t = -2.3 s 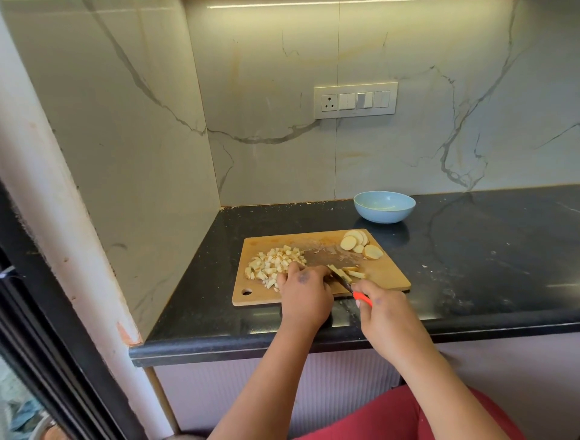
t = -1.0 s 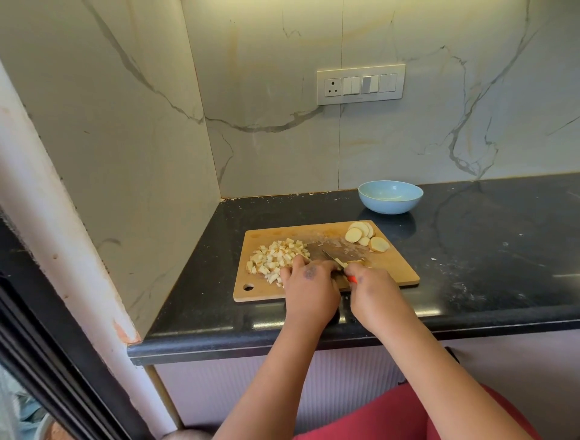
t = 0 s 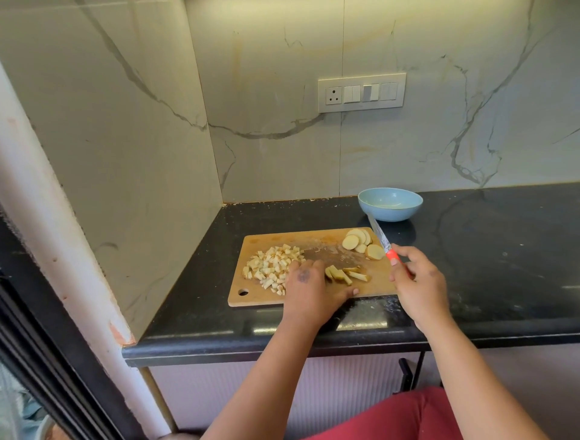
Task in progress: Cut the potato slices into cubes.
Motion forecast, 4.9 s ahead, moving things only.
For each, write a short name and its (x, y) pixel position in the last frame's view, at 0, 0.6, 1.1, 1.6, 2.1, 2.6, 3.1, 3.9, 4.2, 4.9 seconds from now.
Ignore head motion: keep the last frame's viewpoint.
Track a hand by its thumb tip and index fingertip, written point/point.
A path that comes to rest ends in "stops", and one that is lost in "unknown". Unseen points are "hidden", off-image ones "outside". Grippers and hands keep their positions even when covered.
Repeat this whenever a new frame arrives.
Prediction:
red-handled knife: (387, 247) (384, 250) (383, 251) (384, 250) (384, 250) (383, 250) (384, 253) (362, 287) (372, 273) (360, 289)
left hand: (357, 283)/(329, 269) (347, 265)/(331, 261) (340, 273)/(338, 251) (352, 267)/(343, 264) (362, 263)/(355, 258) (354, 274)/(344, 273) (354, 274)/(333, 249) (347, 277)/(344, 266) (343, 276)/(341, 270) (343, 275)/(338, 276)
right hand: (394, 257)/(387, 248) (390, 260)/(382, 252) (389, 260)/(381, 250) (390, 260)/(384, 249) (390, 260)/(383, 250) (389, 261)/(381, 252) (390, 263)/(382, 253) (370, 297)/(360, 287) (379, 293)/(374, 277) (373, 304)/(357, 287)

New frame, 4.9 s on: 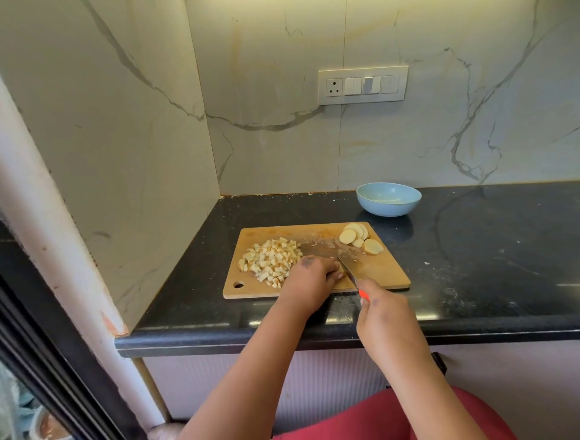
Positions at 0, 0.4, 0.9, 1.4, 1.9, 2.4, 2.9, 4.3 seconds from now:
red-handled knife: (356, 284) (344, 269) (356, 276) (338, 270) (350, 272) (340, 278) (343, 268) (374, 237)
left hand: (339, 269)/(334, 271) (337, 270)/(335, 274) (338, 269)/(330, 256) (332, 269)/(332, 267) (336, 269)/(328, 254) (329, 268)/(327, 268) (329, 266)/(328, 267) (363, 272)/(360, 260)
right hand: (368, 299)/(353, 281) (361, 285)/(346, 277) (364, 288)/(354, 274) (358, 292)/(342, 281) (355, 283)/(348, 268) (354, 295)/(339, 280) (351, 275)/(343, 266) (381, 247)/(376, 240)

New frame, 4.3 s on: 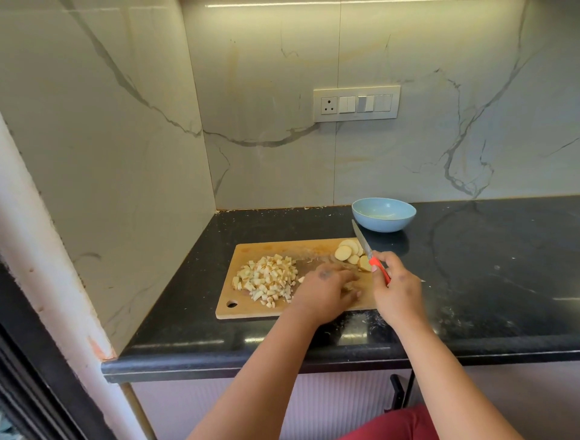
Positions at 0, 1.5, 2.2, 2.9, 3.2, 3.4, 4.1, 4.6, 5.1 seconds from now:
red-handled knife: (370, 254) (381, 251) (382, 255) (372, 269) (362, 286) (362, 293) (359, 300) stops
small stack of potato slices: hidden hidden (327, 281) (339, 284) stops
left hand: (359, 290)/(355, 277) (342, 254)/(339, 237) (321, 280)/(323, 266) (337, 275)/(328, 268) (344, 284)/(330, 267) (343, 282)/(333, 270) (341, 286)/(337, 277) stops
right hand: (377, 265)/(372, 257) (386, 263)/(382, 254) (388, 264)/(384, 254) (382, 280)/(374, 273) (367, 304)/(360, 291) (369, 304)/(360, 292) (365, 304)/(359, 300) (366, 311)/(357, 300) (366, 312)/(353, 304)

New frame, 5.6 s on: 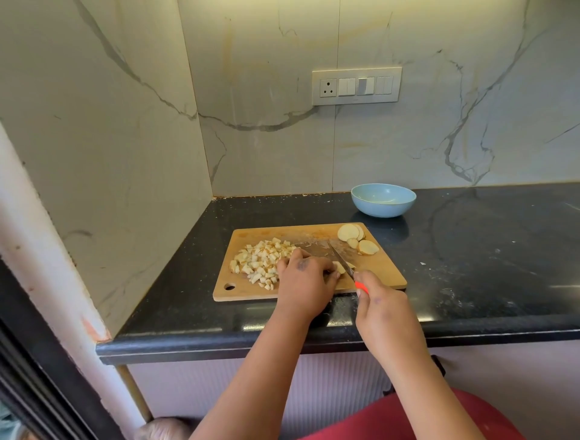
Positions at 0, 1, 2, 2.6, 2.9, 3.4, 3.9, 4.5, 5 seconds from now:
red-handled knife: (353, 277) (348, 279) (344, 279) (367, 296) (374, 284) (375, 239) stops
small stack of potato slices: (338, 268) (339, 268) (342, 266) (339, 265) (341, 265) (345, 267) (346, 266) (343, 268) (353, 265)
left hand: (338, 266)/(334, 262) (331, 265)/(330, 261) (323, 265)/(328, 263) (331, 267)/(328, 266) (332, 266)/(330, 263) (353, 268)/(344, 256) (336, 266)/(341, 262) (351, 264)/(344, 260) (352, 270)/(351, 269)
right hand: (362, 291)/(353, 278) (356, 287)/(347, 277) (354, 286)/(343, 275) (378, 302)/(368, 299) (390, 289)/(381, 286) (380, 250)/(374, 238) stops

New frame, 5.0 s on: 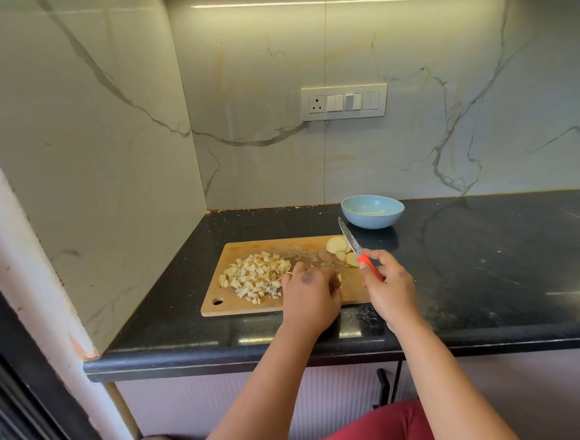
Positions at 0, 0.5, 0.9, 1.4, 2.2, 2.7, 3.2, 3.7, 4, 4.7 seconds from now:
small stack of potato slices: (338, 279) (341, 281) (342, 284) (336, 281) (343, 283) hidden hidden hidden hidden (320, 281)
left hand: (338, 283)/(337, 282) (327, 259)/(326, 256) (333, 271)/(328, 271) (328, 275)/(325, 262) (344, 278)/(345, 270) (355, 286)/(350, 282) (336, 286)/(331, 285) (337, 281)/(341, 279) (335, 277)/(336, 276) (257, 243)/(262, 240)

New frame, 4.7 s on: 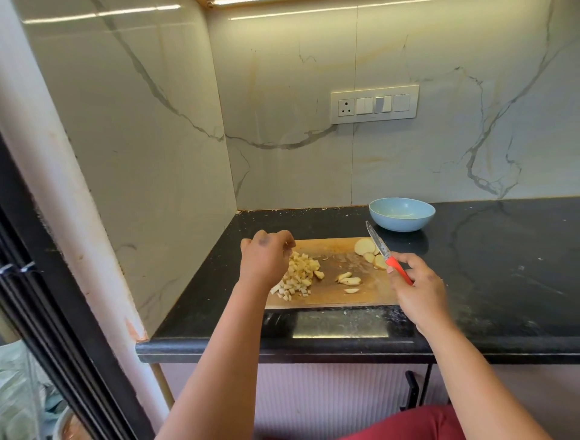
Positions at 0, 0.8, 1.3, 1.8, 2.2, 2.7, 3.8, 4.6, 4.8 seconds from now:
red-handled knife: (388, 256) (390, 256) (378, 288) (371, 291) (379, 290) (376, 290) (377, 289) (370, 290) (370, 293)
left hand: (288, 243)/(293, 240) (357, 280)/(352, 270) (348, 279)/(342, 272) (348, 276)/(345, 274) (337, 285)/(333, 280) (347, 279)/(345, 279) (360, 283)/(354, 282) (353, 282)/(344, 279) (352, 282)/(349, 272)
right hand: (391, 266)/(388, 257) (393, 265)/(389, 256) (383, 292)/(380, 289) (378, 299)/(371, 290) (384, 297)/(378, 291) (383, 297)/(378, 291) (382, 296)/(377, 291) (377, 298)/(371, 290) (376, 301)/(369, 291)

